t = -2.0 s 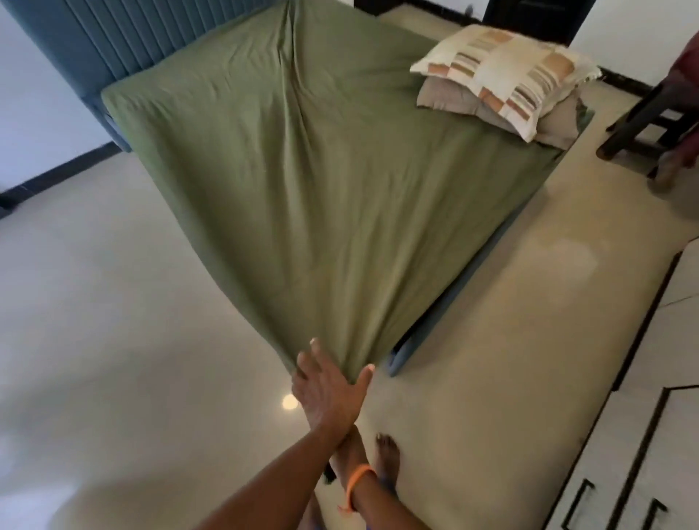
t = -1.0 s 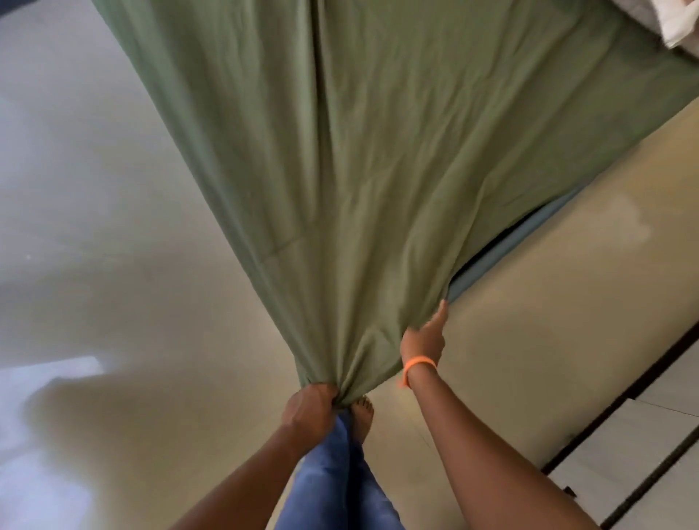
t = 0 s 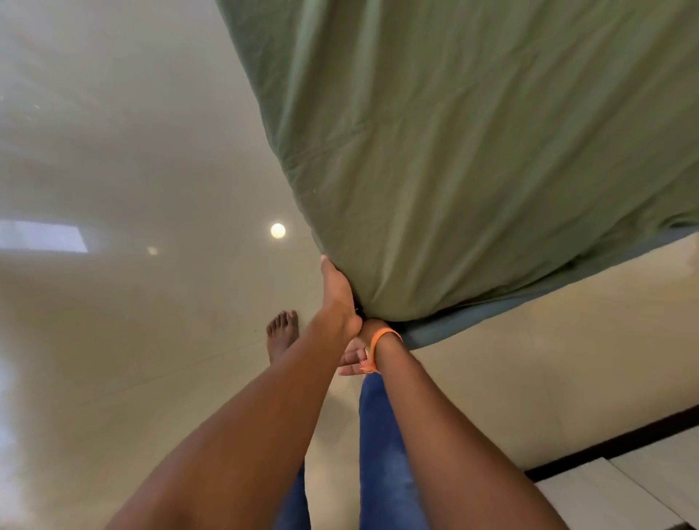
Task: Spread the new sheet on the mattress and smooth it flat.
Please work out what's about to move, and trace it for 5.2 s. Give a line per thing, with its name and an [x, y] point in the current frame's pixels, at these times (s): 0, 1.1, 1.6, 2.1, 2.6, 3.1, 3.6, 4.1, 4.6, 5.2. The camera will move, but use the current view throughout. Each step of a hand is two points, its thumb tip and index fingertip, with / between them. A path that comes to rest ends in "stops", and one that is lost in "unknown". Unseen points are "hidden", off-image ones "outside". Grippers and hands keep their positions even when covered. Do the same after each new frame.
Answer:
olive green bed sheet: [459, 131] [356, 104] [325, 126] [311, 85] [326, 110] [339, 91] [358, 100] [351, 102] [447, 62] [524, 53]
right hand: [351, 330]/[334, 345] [326, 279]/[325, 271] [332, 277]/[337, 264] [327, 281]/[355, 244] [330, 286]/[337, 266] [314, 279]/[323, 271] [333, 289]/[337, 274] [318, 290]/[317, 286] [536, 328]/[521, 322] [500, 317]/[498, 309]

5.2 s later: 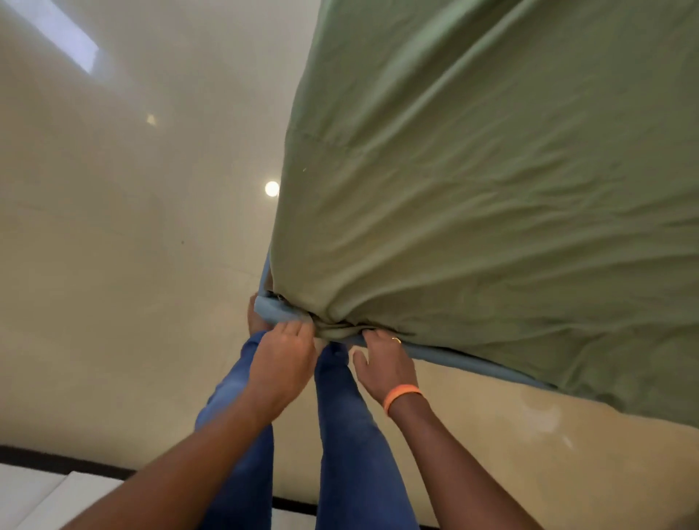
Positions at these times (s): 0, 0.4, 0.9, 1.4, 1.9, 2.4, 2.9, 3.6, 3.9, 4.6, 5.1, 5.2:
olive green bed sheet: [491, 180] [493, 195] [478, 212] [507, 213] [505, 222] [540, 236] [548, 253] [612, 267] [605, 271] [615, 269] [659, 276] [658, 276]
left hand: [302, 353]/[304, 347] [340, 358]/[351, 336] [343, 360]/[344, 340] [352, 380]/[371, 357] [403, 364]/[385, 340] [488, 403]/[508, 372] [511, 398]/[510, 367] [594, 430]/[607, 400] [598, 413]/[603, 396] [641, 418]/[608, 403] [661, 432]/[661, 408] [666, 434]/[661, 409]
right hand: [359, 345]/[363, 341] [360, 364]/[356, 347] [348, 350]/[351, 341] [421, 376]/[439, 353] [420, 358]/[427, 350] [506, 400]/[531, 370] [522, 382]/[519, 378] [615, 411]/[630, 394] [624, 420]/[622, 399] [662, 422]/[641, 410] [690, 430]/[689, 417] [686, 431]/[684, 418]

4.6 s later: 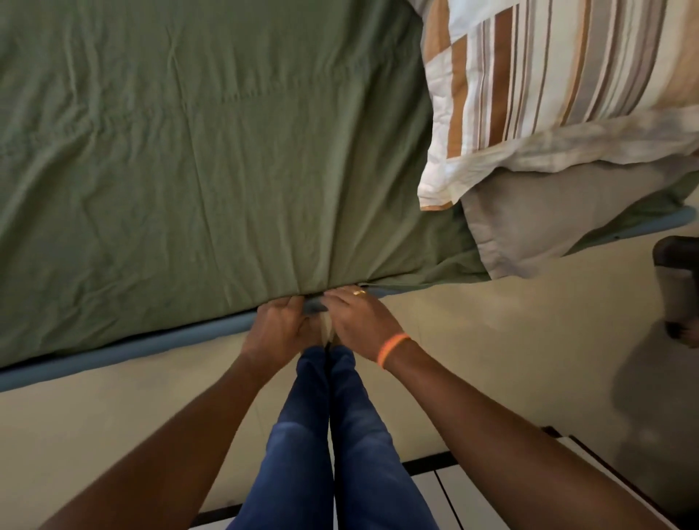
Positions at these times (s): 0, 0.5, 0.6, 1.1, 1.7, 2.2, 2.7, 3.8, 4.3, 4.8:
olive green bed sheet: [213, 158] [214, 146] [219, 145] [252, 143] [323, 134] [361, 161] [382, 171] [384, 201] outside outside
left hand: [312, 320]/[300, 315] [376, 315]/[377, 286] [387, 314]/[386, 284] [400, 299]/[392, 282] [487, 298]/[480, 279] [535, 329]/[532, 284] [579, 276]/[582, 230] [575, 258]/[548, 248] [647, 314]/[629, 315] [484, 424]/[487, 422]
right hand: [340, 311]/[332, 305] [407, 297]/[408, 281] [400, 300]/[405, 284] [424, 293]/[416, 276] [503, 274]/[493, 245] [566, 287]/[553, 267] [590, 268]/[583, 241] [608, 242]/[614, 224] [683, 265]/outside [552, 344]/[580, 371]

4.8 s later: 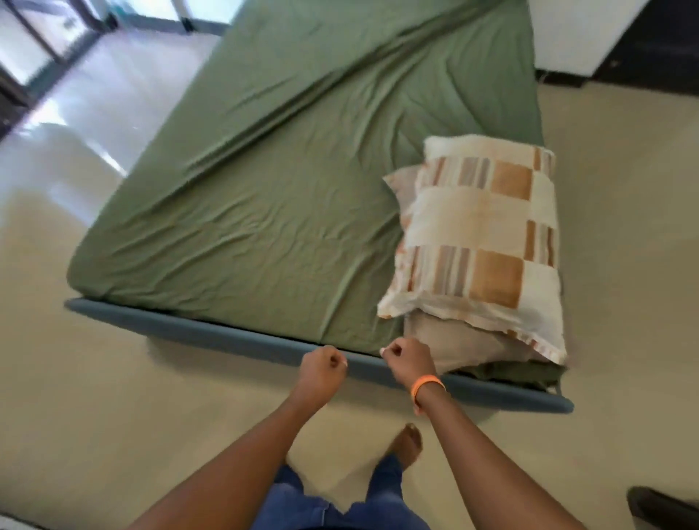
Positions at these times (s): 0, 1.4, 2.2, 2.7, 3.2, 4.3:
olive green bed sheet: [317, 164] [317, 164] [317, 164] [317, 164] [317, 164] [179, 150]
left hand: [341, 363]/[344, 369] outside outside outside outside [135, 183]/[148, 173]
right hand: [382, 351]/[388, 364] outside outside [2, 105]/outside [8, 90]/outside [131, 194]/[134, 194]

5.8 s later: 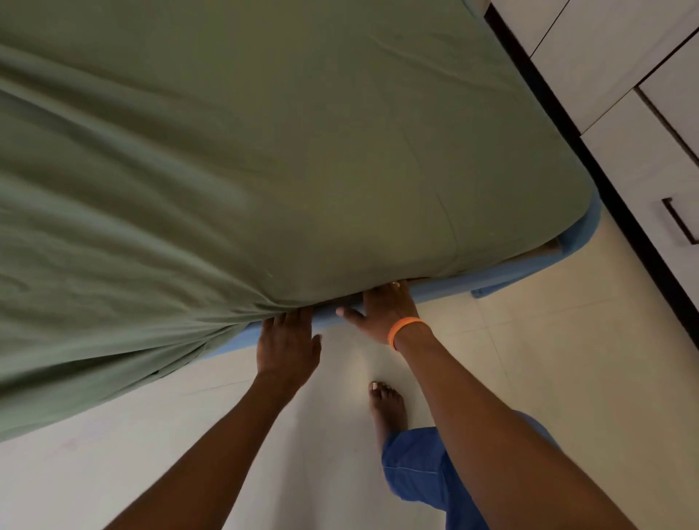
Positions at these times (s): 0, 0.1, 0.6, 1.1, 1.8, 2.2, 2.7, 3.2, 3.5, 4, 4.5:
olive green bed sheet: [262, 164] [260, 156] [289, 164] [290, 158] [171, 166] [140, 167] [122, 168] outside outside [5, 206] [48, 204]
left hand: [317, 351]/[303, 319] [314, 356]/[302, 311] [401, 342]/[409, 301] [431, 299]/[427, 271] [223, 394]/[192, 347] [218, 372]/[195, 332] [221, 358]/[215, 338] [109, 433]/[75, 379] [80, 413]/[52, 365] [53, 400]/[49, 371] [94, 418]/[77, 369]
right hand: [339, 309]/[358, 281] [349, 318]/[368, 277] [423, 319]/[430, 288] [427, 302]/[431, 276] [253, 395]/[246, 341] [246, 370]/[243, 327] [206, 349]/[216, 328] [126, 426]/[137, 361] [113, 422]/[136, 368] [116, 385]/[123, 366] [137, 400]/[140, 355]

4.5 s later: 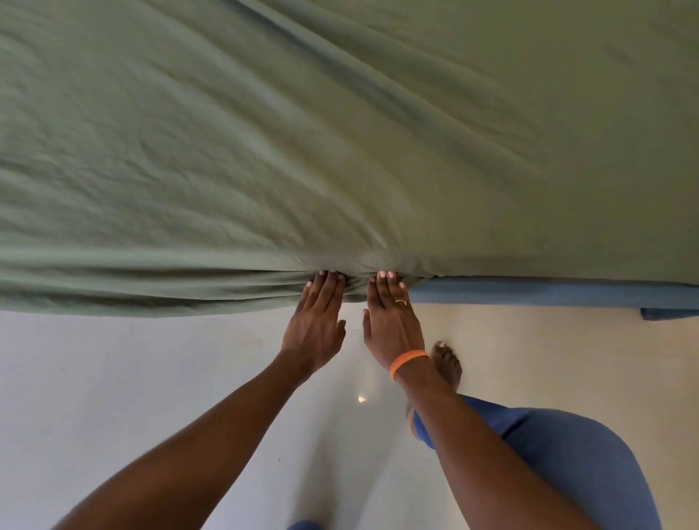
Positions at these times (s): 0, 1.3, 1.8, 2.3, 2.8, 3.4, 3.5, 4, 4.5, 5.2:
olive green bed sheet: [349, 142] [344, 130] [352, 122] [305, 107] [223, 137] [186, 133] [166, 139] [105, 127] [136, 138] [9, 117]
left hand: [338, 324]/[333, 281] [324, 327]/[326, 288] [337, 300]/[322, 269] [271, 335]/[259, 277] [241, 325]/[230, 281] [240, 295]/[248, 270] [212, 312]/[228, 272] [137, 317]/[123, 271] [158, 293]/[160, 269] [8, 335]/[10, 289]
right hand: [369, 319]/[378, 283] [330, 276]/[353, 269] [345, 321]/[359, 280] [323, 327]/[346, 299] [289, 323]/[309, 290] [251, 294]/[255, 269] [249, 292]/[255, 270] [166, 330]/[176, 284] [155, 291]/[167, 276] [17, 325]/[31, 273]

